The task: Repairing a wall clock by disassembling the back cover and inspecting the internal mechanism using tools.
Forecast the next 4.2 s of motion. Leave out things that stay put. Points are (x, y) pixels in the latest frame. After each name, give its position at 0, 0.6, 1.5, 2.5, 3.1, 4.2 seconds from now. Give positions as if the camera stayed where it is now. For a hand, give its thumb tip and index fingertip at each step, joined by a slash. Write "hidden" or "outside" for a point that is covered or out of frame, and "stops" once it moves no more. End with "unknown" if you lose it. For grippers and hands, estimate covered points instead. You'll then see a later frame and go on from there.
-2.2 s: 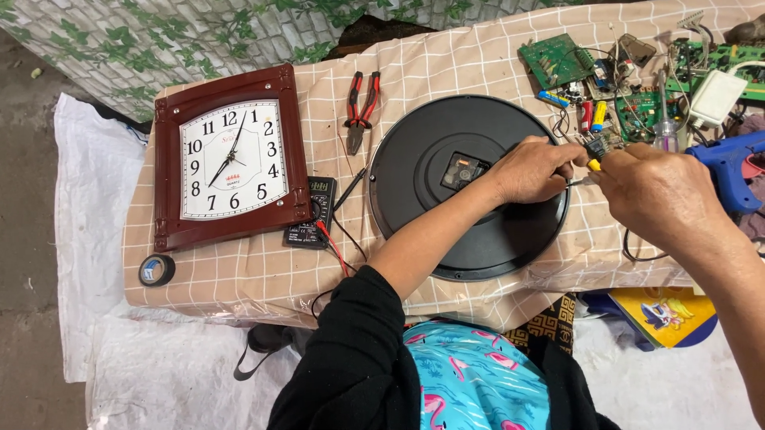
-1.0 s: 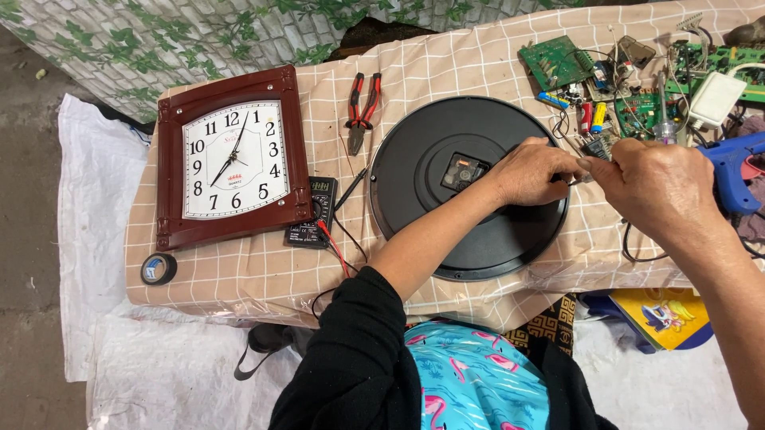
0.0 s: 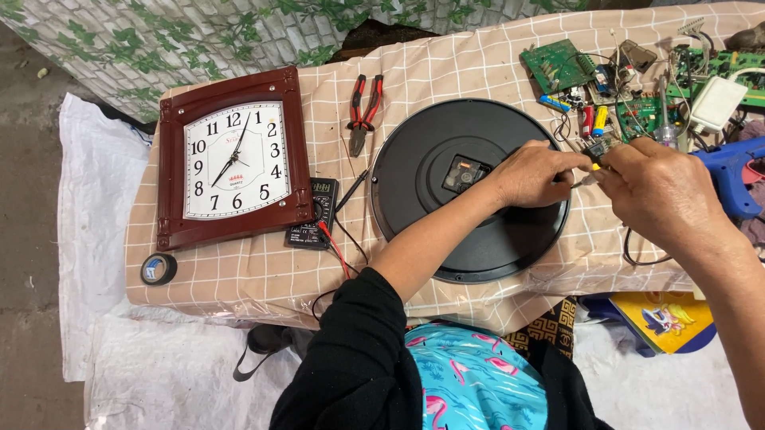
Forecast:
left hand: (560, 184)/(594, 175) (556, 180)/(577, 179) (556, 180)/(566, 186) (589, 190)/(583, 188) (593, 192)/(593, 181) (567, 187)/(579, 184)
right hand: (601, 175)/(612, 166) (610, 172)/(628, 175) (610, 169)/(647, 181) (581, 166)/(629, 180) (599, 174)/(612, 169) (598, 167)/(636, 176)

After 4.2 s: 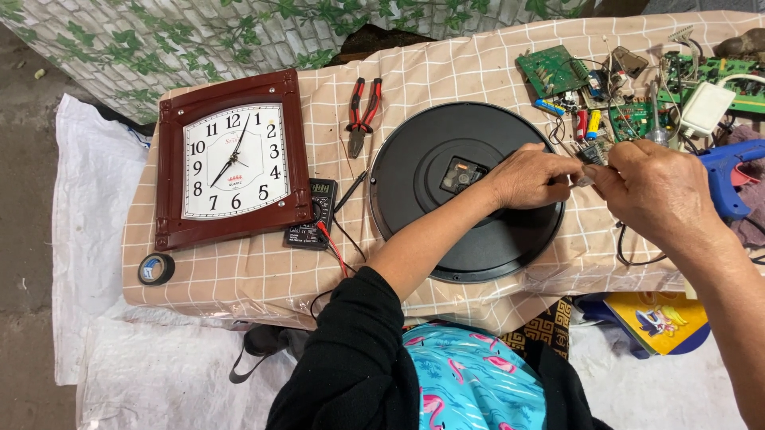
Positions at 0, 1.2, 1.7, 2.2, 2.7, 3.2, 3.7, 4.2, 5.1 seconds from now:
clear-handled screwdriver: (585, 179) (585, 178) (583, 178) (582, 178) (582, 178) (582, 177) (585, 179) (587, 176) (611, 179)
left hand: (562, 188)/(573, 185) (588, 190)/(580, 191) (561, 183)/(580, 182) (561, 182)/(572, 184) (587, 192)/(576, 191) (587, 191)/(581, 190) (589, 192)/(580, 191) (584, 193)/(586, 186) (556, 191)/(560, 187)
right hand: (592, 169)/(629, 177) (598, 175)/(605, 167) (598, 164)/(610, 168) (592, 165)/(621, 171) (591, 162)/(623, 172) (587, 163)/(621, 170) (597, 168)/(607, 168) (602, 158)/(614, 161) (625, 161)/(655, 176)

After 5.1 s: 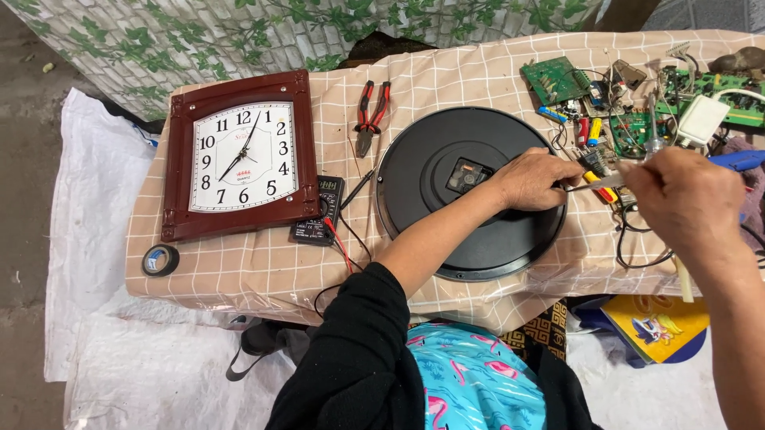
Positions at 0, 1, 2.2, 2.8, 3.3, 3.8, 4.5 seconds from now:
clear-handled screwdriver: (612, 182) hidden (380, 158) (386, 160) stops
left hand: (558, 193)/(563, 189) (481, 246)/(478, 201) (371, 192)/(372, 199) (374, 189)/(378, 175) stops

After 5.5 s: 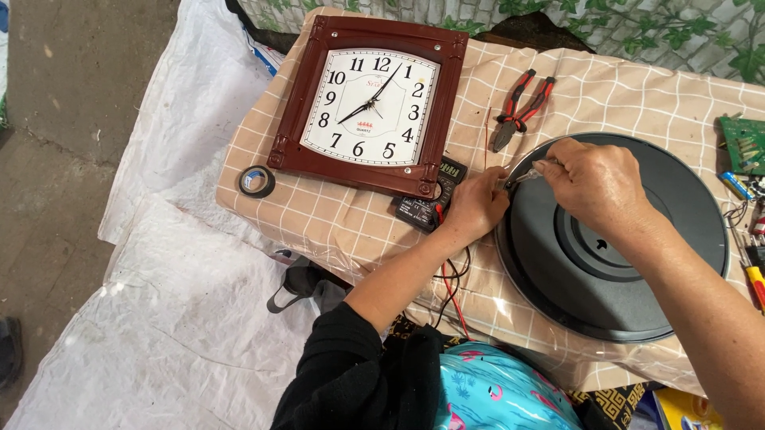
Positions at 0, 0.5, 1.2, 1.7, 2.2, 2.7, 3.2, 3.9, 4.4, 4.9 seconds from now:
left hand: (498, 194)/(507, 175) (501, 196)/(509, 178) (509, 188)/(514, 168) (525, 184)/(517, 175) (524, 182)/(513, 180) (533, 196)/(505, 175) (532, 198)/(506, 175) (533, 198)/(506, 173) (533, 197)/(511, 171) (529, 187)/(526, 163)
right hand: (544, 165)/(558, 165) (534, 164)/(562, 170) (531, 159)/(568, 164) (532, 163)/(566, 163) (534, 166)/(563, 160) (550, 165)/(556, 163) (546, 166)/(575, 164) stops

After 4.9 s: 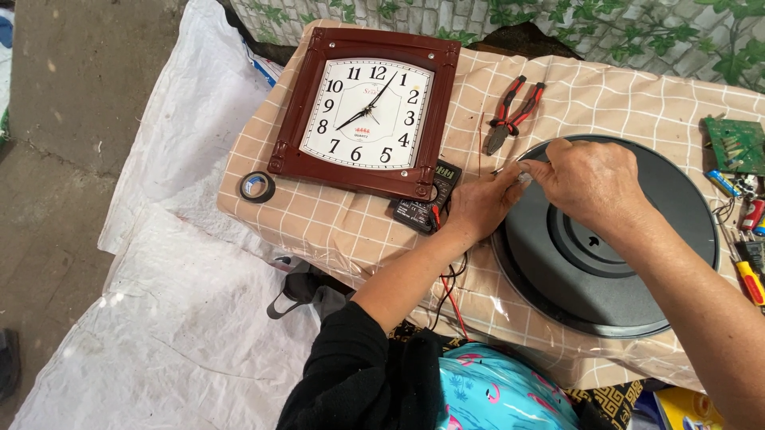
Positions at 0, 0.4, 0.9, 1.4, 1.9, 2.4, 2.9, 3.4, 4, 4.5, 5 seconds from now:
left hand: (523, 187)/(519, 165) (520, 186)/(518, 166) (531, 202)/(513, 155) (532, 203)/(504, 151) (532, 201)/(501, 151) (532, 201)/(501, 151) (533, 201)/(501, 157) (532, 199)/(508, 164) (520, 181)/(520, 169) (519, 193)/(513, 165) (533, 208)/(500, 185)
right hand: (526, 163)/(566, 164) (526, 165)/(563, 166) (540, 175)/(550, 173) (534, 175)/(550, 170) (526, 168)/(550, 167) (528, 163)/(559, 163) (522, 153)/(560, 163) (524, 157)/(566, 168) (521, 164)/(559, 167) (547, 174)/(549, 170) (540, 175)/(543, 169)

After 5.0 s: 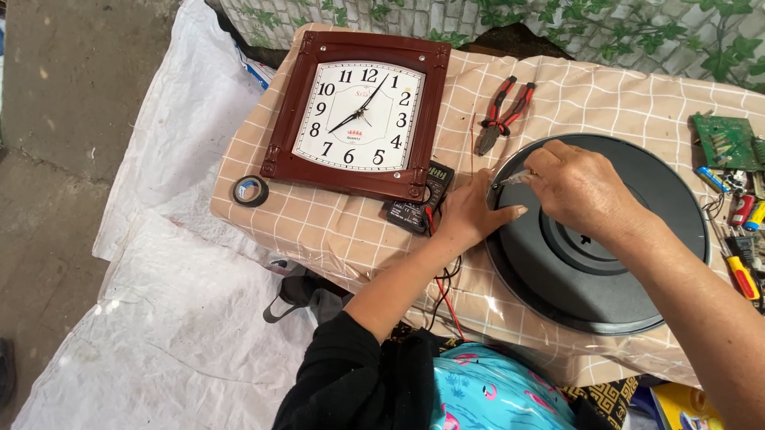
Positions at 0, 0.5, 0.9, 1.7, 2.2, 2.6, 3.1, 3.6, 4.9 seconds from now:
clear-handled screwdriver: (519, 178) (512, 177) (506, 174) (507, 173) (509, 178) (515, 181) (520, 180) (516, 177) (502, 174)
left hand: (525, 208)/(493, 185) (525, 208)/(495, 198) (527, 208)/(495, 193) (526, 210)/(496, 184) (515, 185)/(511, 180) (512, 183)/(513, 178) (527, 210)/(496, 171) (526, 212)/(494, 176) (528, 209)/(496, 191)
right hand: (531, 175)/(535, 169) (520, 172)/(540, 168) (515, 168)/(537, 165) (517, 165)/(552, 167) (504, 171)/(544, 171) (515, 175)/(533, 173) (528, 180)/(532, 172) (518, 175)/(526, 170) (511, 166)/(543, 167)

